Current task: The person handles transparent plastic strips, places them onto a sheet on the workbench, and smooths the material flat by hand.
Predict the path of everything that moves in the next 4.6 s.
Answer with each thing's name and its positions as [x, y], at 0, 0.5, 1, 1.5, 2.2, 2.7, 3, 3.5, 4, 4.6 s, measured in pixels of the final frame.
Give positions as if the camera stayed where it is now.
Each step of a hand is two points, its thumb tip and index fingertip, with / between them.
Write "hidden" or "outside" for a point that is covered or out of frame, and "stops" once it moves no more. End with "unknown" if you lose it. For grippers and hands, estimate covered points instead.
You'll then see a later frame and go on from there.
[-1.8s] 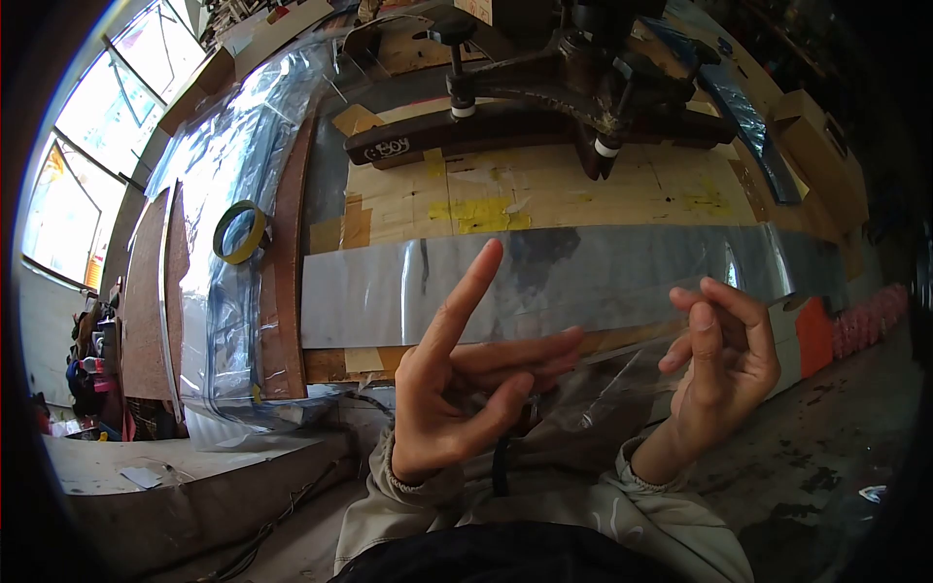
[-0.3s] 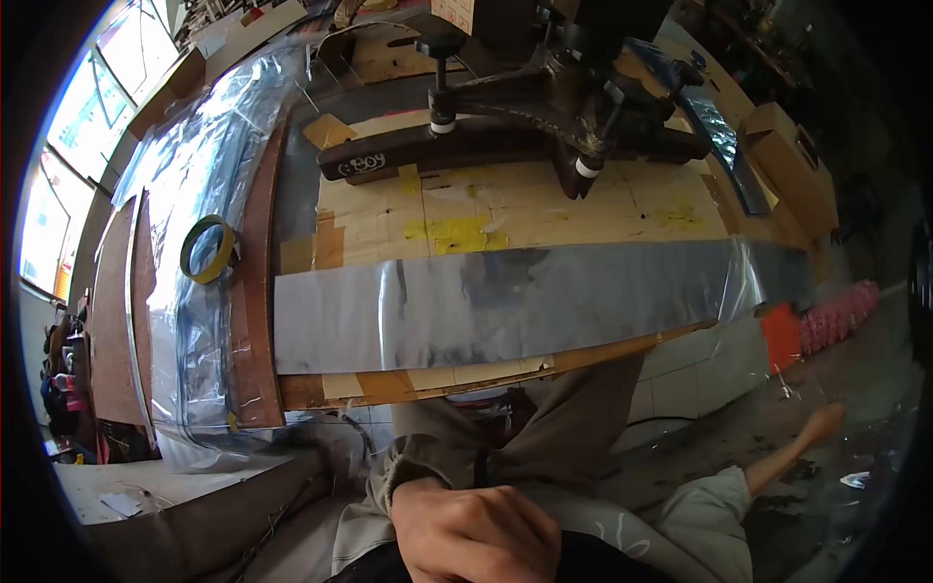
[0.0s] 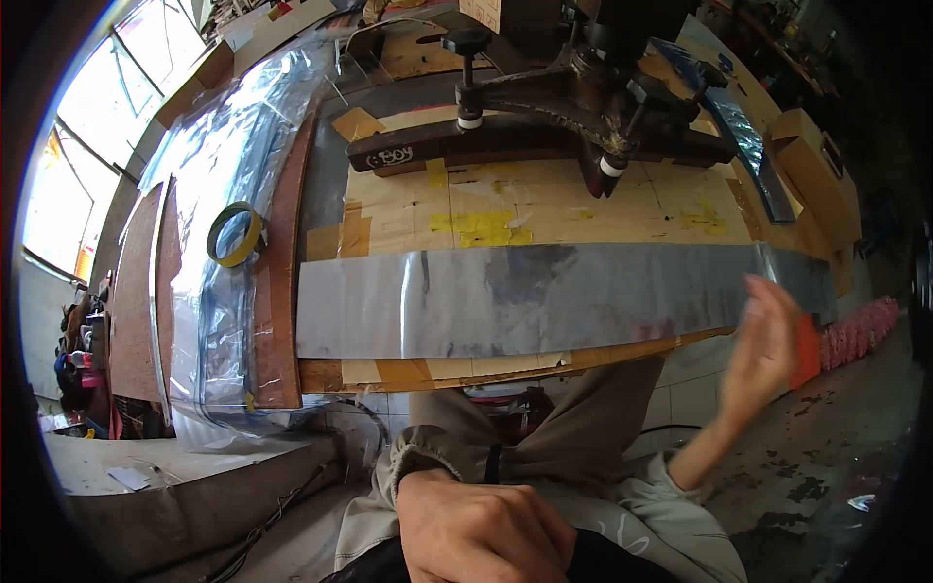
transparent plastic strip: [561, 296] [561, 296] [560, 301] [554, 301] [666, 325] [615, 341] [548, 317] [533, 303] [520, 296] [522, 302]
left hand: outside [515, 284]/[512, 235] [528, 286]/[540, 256] [349, 343]/[333, 332] [613, 432]/[654, 359] [611, 406]/[630, 380] [508, 326]/[446, 269] [507, 304]/[497, 248] [488, 301]/[497, 234] [479, 290]/[488, 225]
right hand: [757, 299]/[753, 279] [579, 270]/[587, 242] [577, 271]/[583, 256] [572, 275]/[571, 260] [788, 439]/[761, 422] [655, 294]/[670, 251] [597, 289]/[583, 268] [563, 274]/[565, 238] [569, 260]/[556, 228] [563, 256]/[554, 217]

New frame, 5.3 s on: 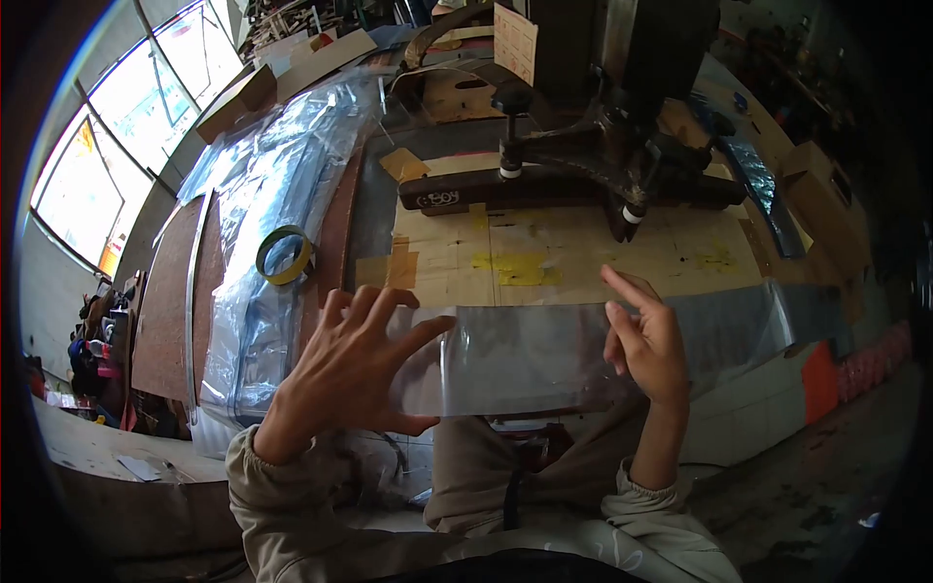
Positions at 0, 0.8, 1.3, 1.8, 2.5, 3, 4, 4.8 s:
transparent plastic strip: [554, 360] [546, 336] [538, 333] [542, 335] [549, 327] [546, 320] stops
left hand: [430, 424]/[443, 322] [532, 351]/[518, 288] [519, 342]/[528, 284] unknown
right hand: [610, 303]/[603, 271] [588, 314]/[568, 285] [582, 311]/[558, 283] [584, 310]/[560, 288] [595, 276]/[568, 268] [585, 282]/[561, 268] [586, 276]/[562, 260] [586, 276]/[561, 261]

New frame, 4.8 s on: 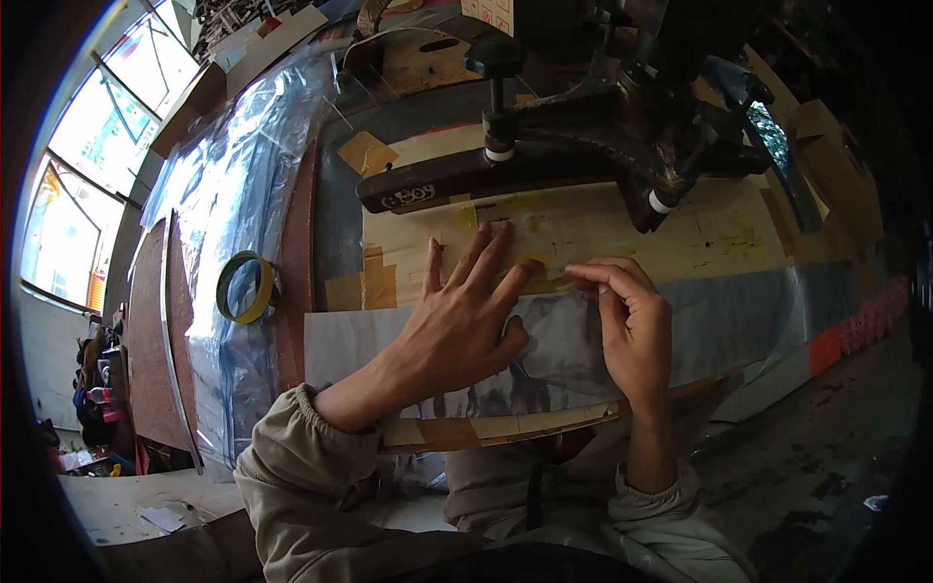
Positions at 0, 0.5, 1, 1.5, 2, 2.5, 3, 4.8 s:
left hand: [503, 322]/[528, 264] [503, 323]/[529, 261] [502, 324]/[530, 263] [576, 428]/[575, 307] [555, 445]/[586, 341] stops
right hand: [605, 283]/[575, 267] [604, 285]/[577, 268] [603, 292]/[577, 272] [597, 295]/[577, 277] [601, 291]/[578, 276] [596, 295]/[577, 283] [597, 305]/[580, 287] unknown

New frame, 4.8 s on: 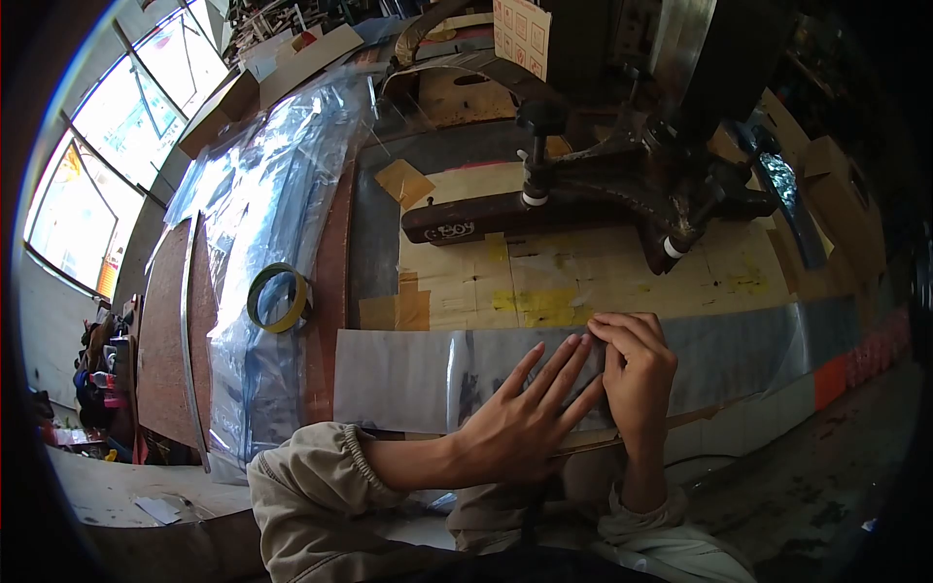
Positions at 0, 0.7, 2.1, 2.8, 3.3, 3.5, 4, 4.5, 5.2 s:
transparent plastic strip: [571, 376] [572, 375] [594, 402] [641, 412] [628, 425] [631, 422] [630, 434] [627, 426] [626, 417]
left hand: [566, 463]/[598, 374] [571, 463]/[595, 377] [562, 387]/[498, 302] [548, 382]/[469, 291] [565, 372]/[502, 250] [575, 373]/[581, 311] [578, 404]/[596, 376] [574, 394]/[574, 348] [564, 371]/[550, 326]

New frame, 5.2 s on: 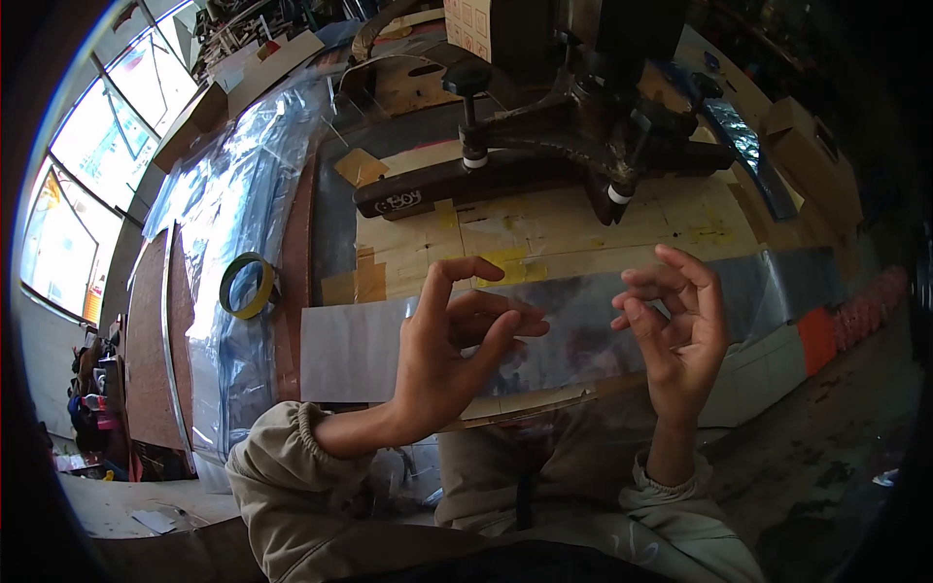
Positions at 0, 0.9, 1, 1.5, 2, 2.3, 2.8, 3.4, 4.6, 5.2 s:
transparent plastic strip: [580, 357] [575, 356] [576, 356] [529, 317] [518, 307] [525, 307] [518, 293] [512, 284] [503, 274] [502, 274]
left hand: [509, 315]/[490, 271] [510, 302]/[498, 293] [508, 301]/[498, 293] [475, 249]/[469, 245] [473, 252]/[468, 241] [498, 298]/[494, 254] [498, 295]/[486, 248] [487, 275]/[484, 234] [481, 264]/[483, 219] [479, 264]/[478, 221]
right hand: [632, 303]/[655, 248] [637, 295]/[651, 247] [641, 291]/[650, 248] [584, 284]/[578, 257] [566, 288]/[543, 260] [564, 272]/[542, 245] [531, 262]/[529, 228] [528, 256]/[525, 222] [504, 309]/[519, 238] [504, 306]/[522, 239]

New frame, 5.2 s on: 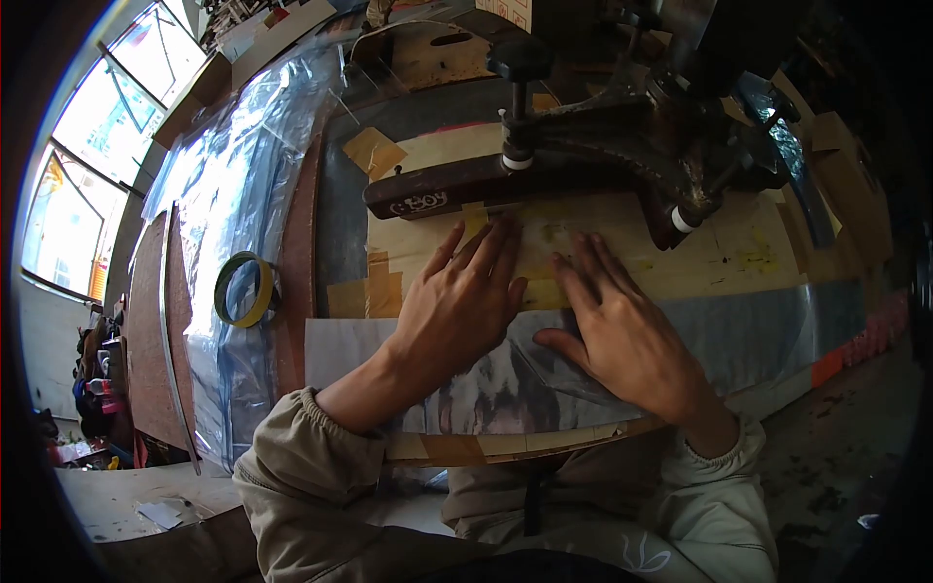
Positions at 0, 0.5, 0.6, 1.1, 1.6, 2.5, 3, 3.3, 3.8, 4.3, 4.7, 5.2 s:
left hand: [512, 282]/[514, 230] [515, 288]/[518, 240] [529, 304]/[524, 253] [526, 307]/[519, 249] [520, 305]/[522, 248] [520, 296]/[526, 243] [514, 295]/[519, 241] [514, 291]/[519, 238] [512, 286]/[520, 232] stops
right hand: [539, 335]/[564, 256] [538, 332]/[561, 251] [540, 332]/[560, 250] [539, 327]/[560, 248] [542, 305]/[568, 237] [546, 295]/[570, 230] [544, 290]/[568, 226] [545, 287]/[567, 225] [546, 281]/[567, 222] [549, 278]/[565, 220] unknown

